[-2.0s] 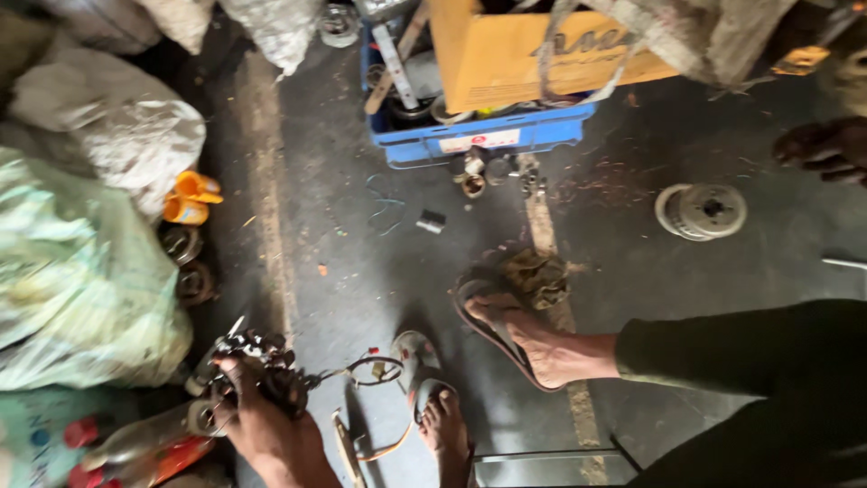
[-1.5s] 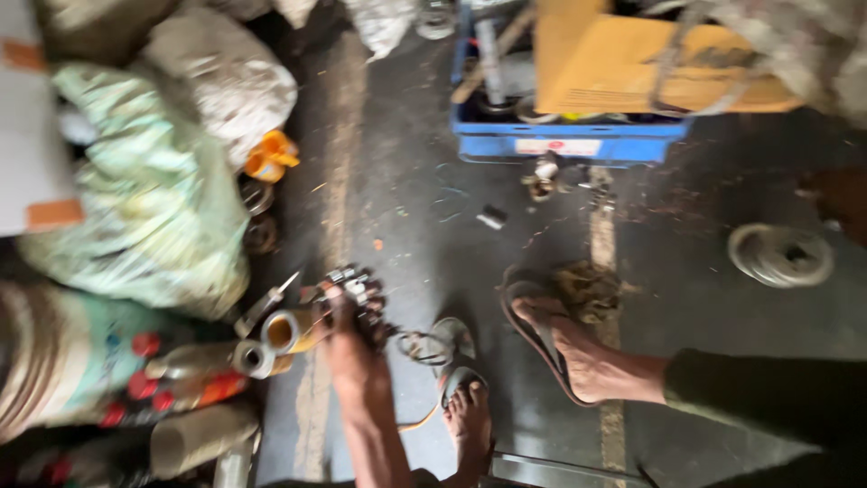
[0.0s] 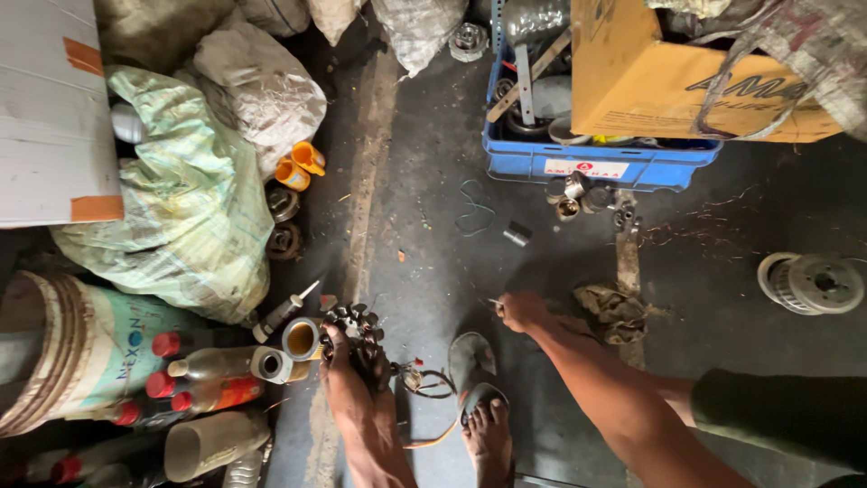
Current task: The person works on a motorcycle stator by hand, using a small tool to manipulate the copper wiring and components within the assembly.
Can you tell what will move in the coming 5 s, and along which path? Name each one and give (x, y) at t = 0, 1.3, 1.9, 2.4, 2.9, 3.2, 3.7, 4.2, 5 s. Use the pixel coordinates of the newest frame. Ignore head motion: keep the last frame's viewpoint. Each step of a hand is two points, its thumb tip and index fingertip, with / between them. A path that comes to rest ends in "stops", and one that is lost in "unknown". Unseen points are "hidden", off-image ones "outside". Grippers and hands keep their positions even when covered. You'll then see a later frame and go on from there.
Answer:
motorcycle stator with copper coils: (352, 336) (352, 311) (373, 308) (355, 310) (310, 334) (323, 332) (396, 307) (488, 290) (493, 338)
small green-handled screwdriver: (497, 304) (518, 334) (528, 313) (536, 290) (554, 285) (852, 227) (786, 256) (717, 288) (584, 321)
left hand: (329, 329)/(350, 338) (329, 300)/(349, 311) (351, 289)/(368, 305) (332, 299)/(358, 302) (313, 305)/(338, 304) (326, 297)/(349, 294) (370, 285)/(388, 277) (482, 287)/(476, 269) (505, 354)/(475, 312)
right hand: (505, 318)/(502, 313) (526, 348)/(523, 344) (537, 324)/(538, 320) (542, 297)/(539, 290) (533, 287)/(532, 283) (815, 206)/(810, 205) (762, 261)/(769, 249) (747, 314)/(713, 305) (555, 345)/(556, 342)

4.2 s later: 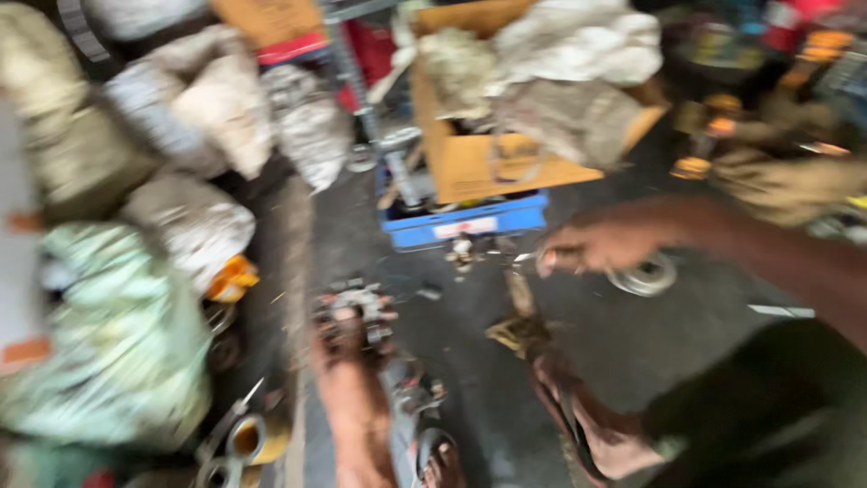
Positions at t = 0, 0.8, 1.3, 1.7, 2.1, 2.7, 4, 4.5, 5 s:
motorcycle stator with copper coils: (355, 312) (369, 351) (321, 383) (305, 393) (305, 398) (314, 391) (299, 396) (305, 384) (297, 392)
small green-handled screwdriver: (539, 255) (437, 312) (412, 353) (401, 302) (393, 317) (375, 353) (396, 310) (401, 352) (409, 368)
strand of copper wire: hidden hidden hidden (371, 348) hidden hidden hidden (363, 366) (367, 379)
left hand: (346, 310)/(342, 298) (379, 361)/(353, 335) (333, 368)/(315, 366) (316, 383)/(298, 378) (320, 391)/(295, 388) (317, 383)/(287, 387) (302, 384)/(289, 379) (312, 377)/(299, 390) (304, 386)/(286, 397)
right hand: (561, 267)/(544, 269) (419, 339)/(425, 337) (411, 378)/(406, 356) (397, 332)/(405, 332) (382, 353)/(376, 347) (371, 378)/(379, 378) (392, 328)/(390, 327) (408, 359)/(402, 356) (417, 378)/(411, 372)

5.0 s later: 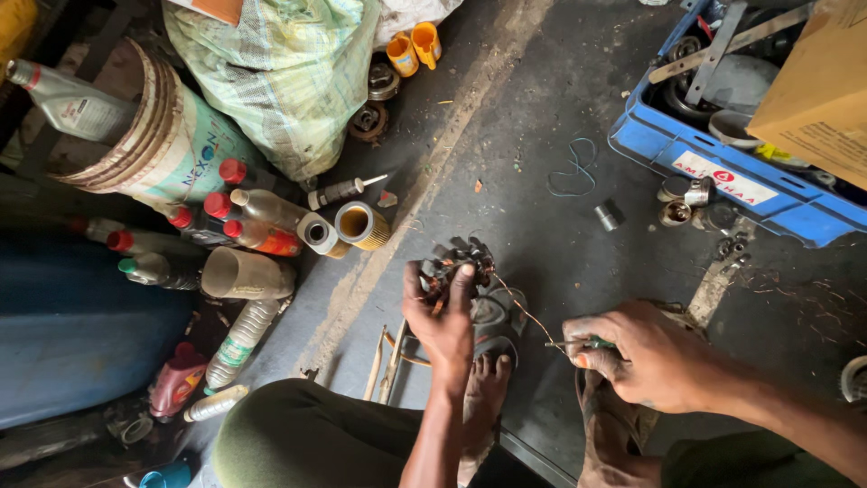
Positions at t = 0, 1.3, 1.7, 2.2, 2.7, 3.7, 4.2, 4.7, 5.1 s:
motorcycle stator with copper coils: (457, 267) (510, 300) (504, 282) (502, 282) (506, 284) (523, 286) (516, 281) (517, 282) (511, 287)
small green-handled screwdriver: (580, 343) (585, 294) (574, 279) (560, 292) (572, 287) (636, 232) (731, 225) (571, 289) (559, 309)
strand of copper wire: (528, 313) hidden hidden (585, 388) (595, 256) (592, 280) (626, 268) hidden hidden
left hand: (468, 268)/(444, 262) (511, 293)/(514, 281) (508, 279)/(508, 273) (512, 276)/(507, 269) (512, 280)/(505, 269) (553, 303)/(511, 281) (549, 303)/(507, 272) (540, 297)/(501, 272) (537, 294)/(497, 273)
right hand: (582, 360)/(579, 348) (560, 308)/(562, 307) (569, 297)/(559, 285) (585, 321)/(559, 288) (569, 298)/(570, 319) (602, 271)/(592, 250) (695, 224)/(712, 193) (580, 302)/(572, 290) (557, 320)/(556, 308)

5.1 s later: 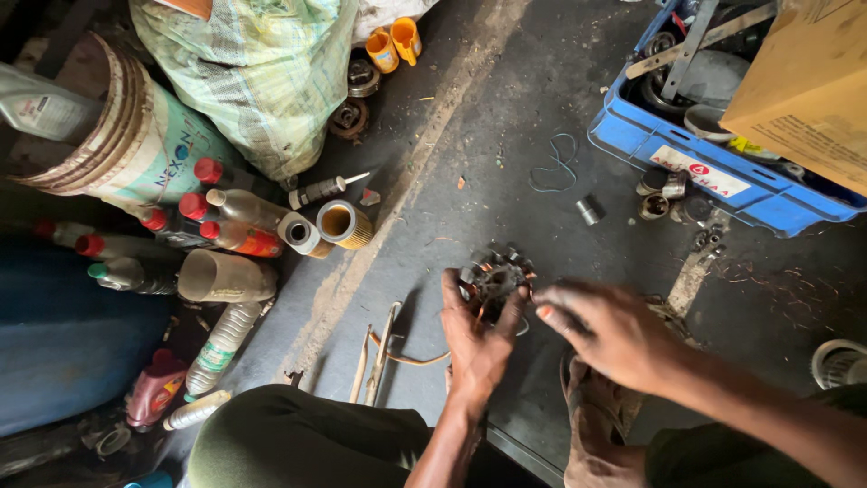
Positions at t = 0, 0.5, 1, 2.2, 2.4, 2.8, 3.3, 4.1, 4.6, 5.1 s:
small green-handled screwdriver: (545, 304) (553, 277) (558, 280) (563, 291) (575, 279) (600, 259) (570, 303) (584, 302) (578, 290) (612, 269)
strand of copper wire: hidden hidden hidden hidden (568, 350) (559, 352) (570, 373) (546, 339) (564, 354) (557, 373)
left hand: (523, 289)/(482, 268) (526, 290)/(491, 279) (527, 293)/(495, 280) (519, 292)/(475, 260) (512, 289)/(491, 264) (502, 297)/(450, 260) (518, 296)/(488, 261) (519, 293)/(466, 254) (515, 300)/(462, 262) (502, 300)/(461, 261)
right hand: (543, 315)/(542, 302) (585, 305)/(565, 272) (595, 303)/(571, 272) (566, 293)/(577, 315) (571, 279)/(578, 309) (567, 285)/(572, 289) (549, 316)/(544, 316) (567, 318)/(561, 299) (552, 300)/(554, 295) (580, 283)/(574, 271)

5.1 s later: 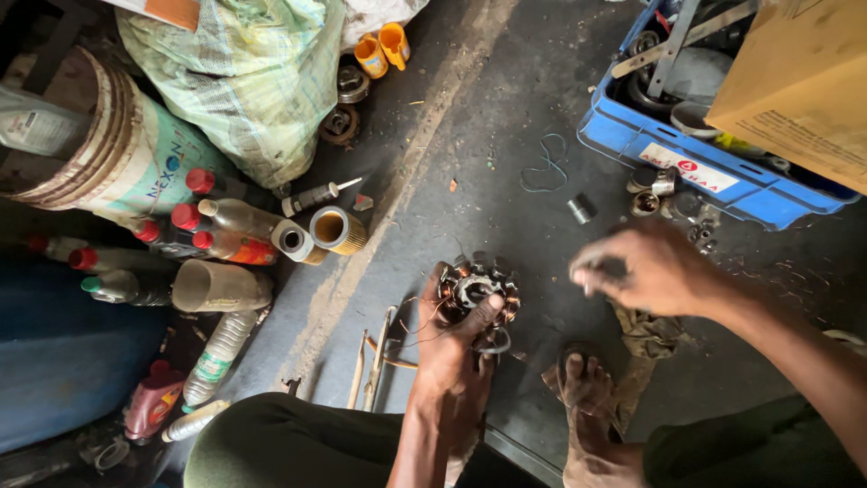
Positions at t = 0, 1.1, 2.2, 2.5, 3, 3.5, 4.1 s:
motorcycle stator with copper coils: (477, 290) (499, 295) (481, 285) (475, 280) (461, 281) (485, 279) (493, 296)
small green-handled screwdriver: (606, 268) (646, 233) (590, 262) (590, 325) (693, 207) (643, 241) (568, 292)
strand of copper wire: (553, 373) (553, 377) (540, 305) (552, 364) hidden hidden hidden
left hand: (496, 301)/(456, 264) (519, 309)/(494, 277) (496, 294)/(455, 261) (492, 296)/(441, 266) (481, 290)/(426, 260) (492, 294)/(434, 258) (500, 310)/(464, 265)
right hand: (574, 283)/(568, 272) (630, 243)/(617, 235) (564, 276)/(554, 278) (564, 345)/(557, 346) (668, 219)/(665, 215) (776, 231)/(798, 204) (616, 314)/(566, 286)

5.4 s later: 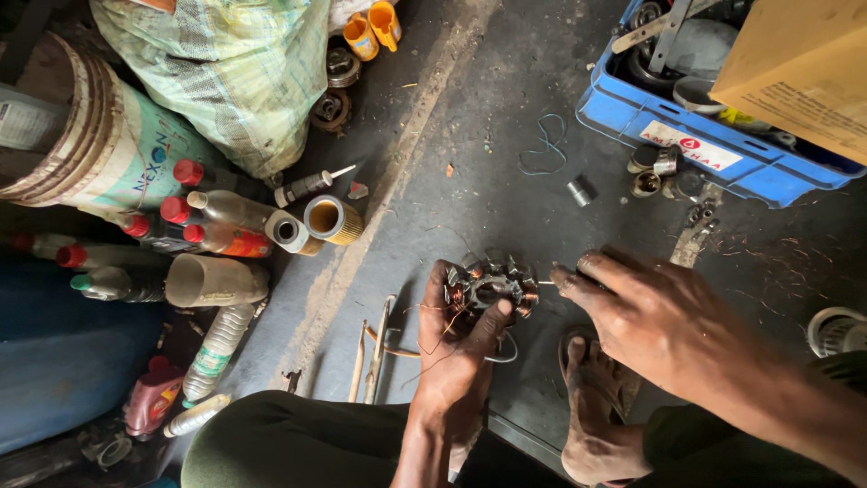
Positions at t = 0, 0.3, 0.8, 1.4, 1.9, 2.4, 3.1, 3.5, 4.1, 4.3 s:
motorcycle stator with copper coils: (492, 289) (491, 289) (478, 292) (482, 290) (491, 311) (497, 316) (492, 301) (490, 302) (490, 294) (483, 290)
small green-handled screwdriver: (550, 282) (544, 284) (538, 285) (554, 282) (566, 296) (568, 311) (556, 310) (547, 311) (532, 328) (538, 315)
left hand: (503, 311)/(449, 263) (503, 308)/(445, 263) (490, 285)/(481, 271) (494, 286)/(486, 267) (490, 300)/(501, 268) (495, 304)/(505, 281) (493, 299)/(480, 259) (493, 295)/(486, 265) (494, 294)/(450, 262) (485, 290)/(453, 267)
right hand: (605, 322)/(563, 274) (600, 320)/(553, 276) (567, 304)/(545, 280) (591, 295)/(565, 270) (539, 314)/(538, 308) (552, 329)/(551, 331) (589, 333)/(569, 300) (567, 328)/(564, 309) (557, 339)/(549, 321) (562, 326)/(557, 306)

